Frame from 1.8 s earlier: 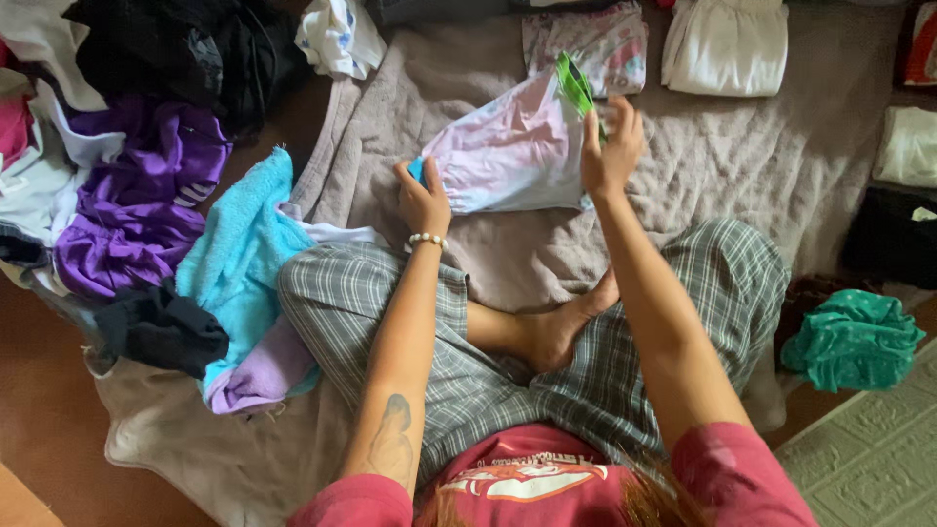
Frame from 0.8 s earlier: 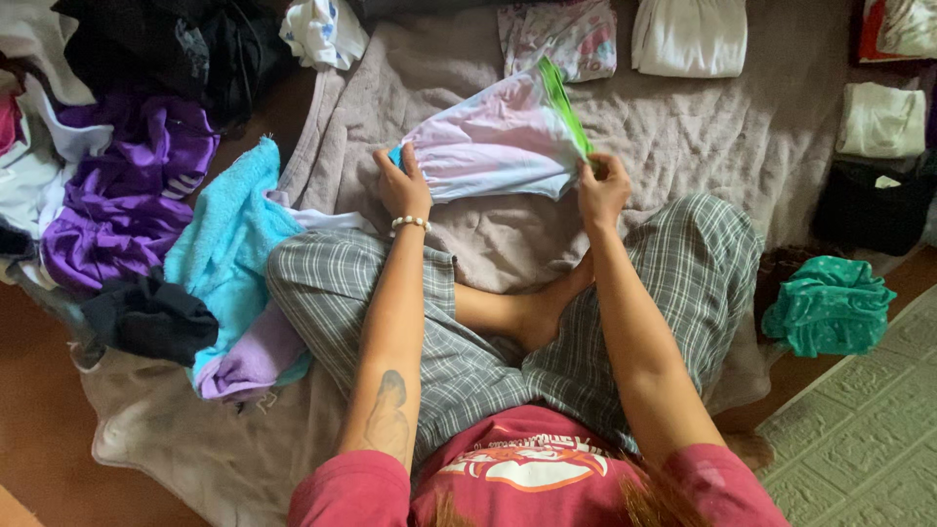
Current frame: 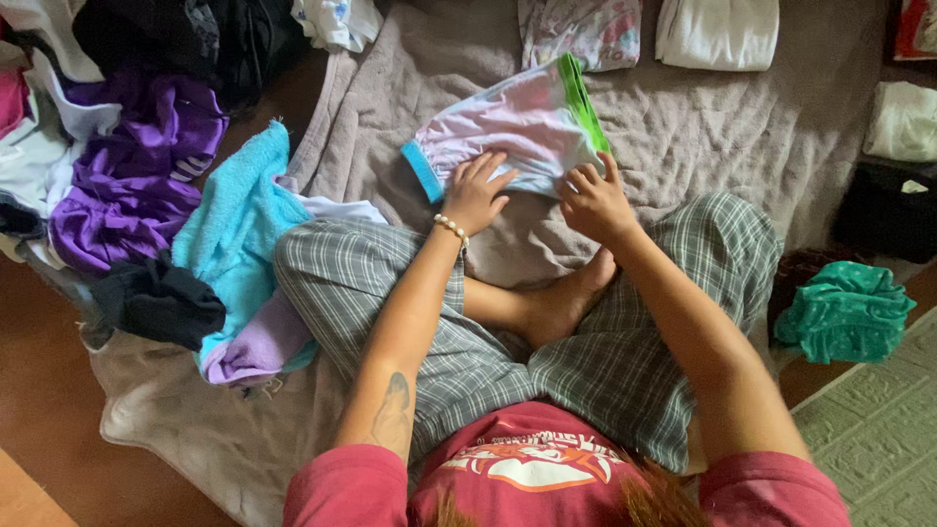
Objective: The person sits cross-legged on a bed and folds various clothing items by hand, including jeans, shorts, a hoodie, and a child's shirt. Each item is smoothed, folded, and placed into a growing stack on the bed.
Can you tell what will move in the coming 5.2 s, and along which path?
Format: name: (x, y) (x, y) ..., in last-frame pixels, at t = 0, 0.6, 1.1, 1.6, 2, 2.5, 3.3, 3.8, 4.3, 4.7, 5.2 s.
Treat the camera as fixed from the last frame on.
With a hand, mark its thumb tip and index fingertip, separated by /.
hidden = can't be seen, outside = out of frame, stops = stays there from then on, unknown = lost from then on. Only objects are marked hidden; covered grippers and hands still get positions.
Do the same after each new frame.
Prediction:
pastel pink shorts with blue and green trim: (507, 135) (495, 133) (497, 134) (492, 136) (493, 132) (529, 118) (527, 113) (538, 112) (608, 117) outside outside
left hand: (506, 194)/(514, 171) (490, 179)/(487, 177) (494, 180)/(488, 180) (419, 153)/(381, 144) (431, 158)/(412, 164) (546, 108)/(520, 105) (536, 158)/(504, 110) (495, 144)/(486, 131) (586, 118)/(590, 112) outside outside
right hand: (563, 200)/(559, 185) (545, 123)/(546, 115) (564, 89)/(579, 85) (523, 160)/(537, 120) (505, 173)/(521, 123) (586, 116)/(539, 105) (560, 129)/(573, 128) (582, 103)/(595, 100) (659, 89)/(677, 63) outside outside

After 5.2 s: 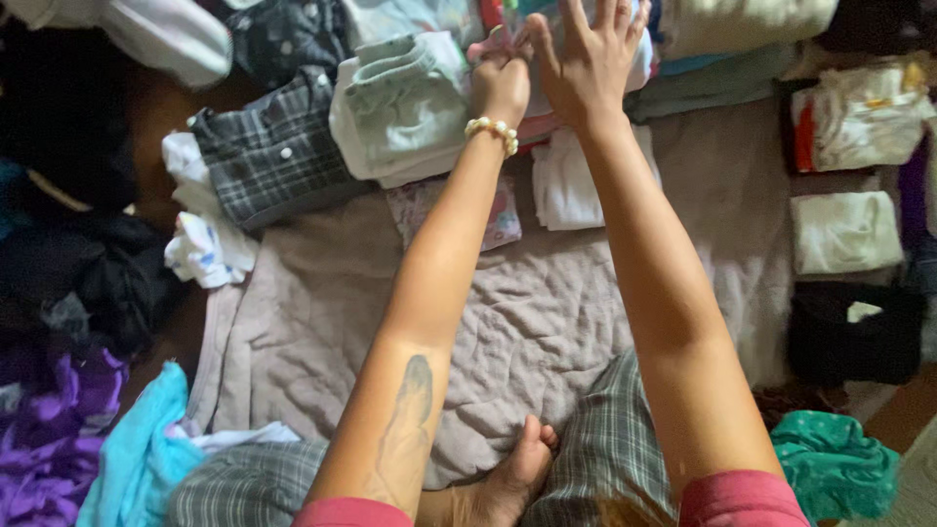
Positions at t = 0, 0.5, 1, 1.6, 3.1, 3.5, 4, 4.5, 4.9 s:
pastel pink shorts with blue and green trim: (571, 51) (585, 47) (582, 40) (558, 75) (558, 75) (558, 75) hidden hidden hidden
white printed underwear: (202, 220) (202, 220) (202, 220) (202, 220) (436, 394) (445, 401) (381, 384) (393, 388) (416, 443)
left hand: (521, 55)/(520, 68) (545, 116)/(549, 118) (342, 260)/(345, 237) (234, 330)/(227, 319) (415, 385)/(409, 383) (395, 375)/(424, 377) (336, 428)/(335, 389) (348, 425)/(329, 387) outside/(355, 491)
right hand: (549, 31)/outside (523, 56)/(555, 14) (496, 99)/(514, 24) (224, 292)/(206, 271) (465, 369)/(465, 358) (472, 375)/(471, 351) (455, 381)/(427, 373) (458, 372)/(421, 371) (456, 421)/(440, 406)

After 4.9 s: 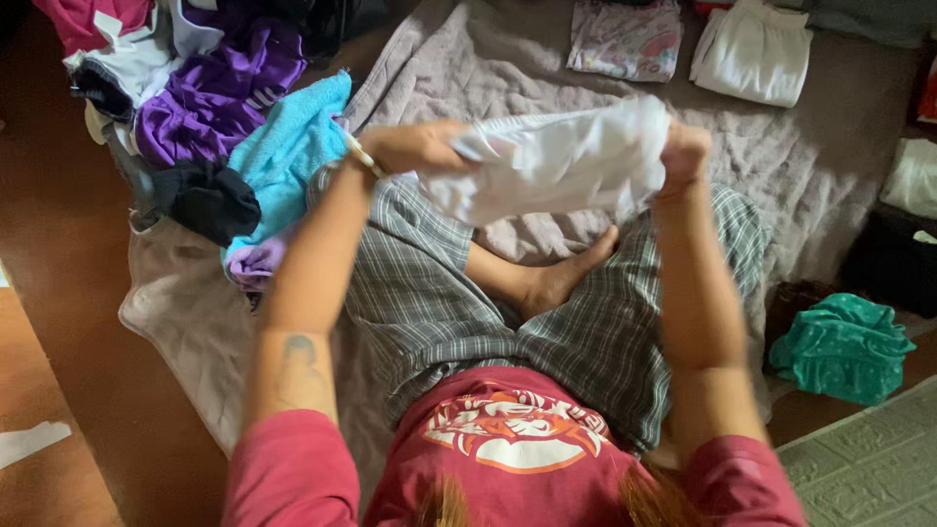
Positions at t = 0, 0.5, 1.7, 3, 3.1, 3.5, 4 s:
white printed underwear: (549, 161) (534, 122) (539, 71) (589, 108) (573, 99) (524, 125) (523, 125)
left hand: (468, 165)/(501, 159) (468, 142)/(469, 109) (431, 44)/(437, 36) (499, 94)/(490, 81) (481, 112)/(468, 94) (468, 121)/(453, 109) (485, 106)/(485, 110)
right hand: (597, 144)/(575, 146) (622, 166)/(619, 166) (654, 71)/(656, 65) unknown

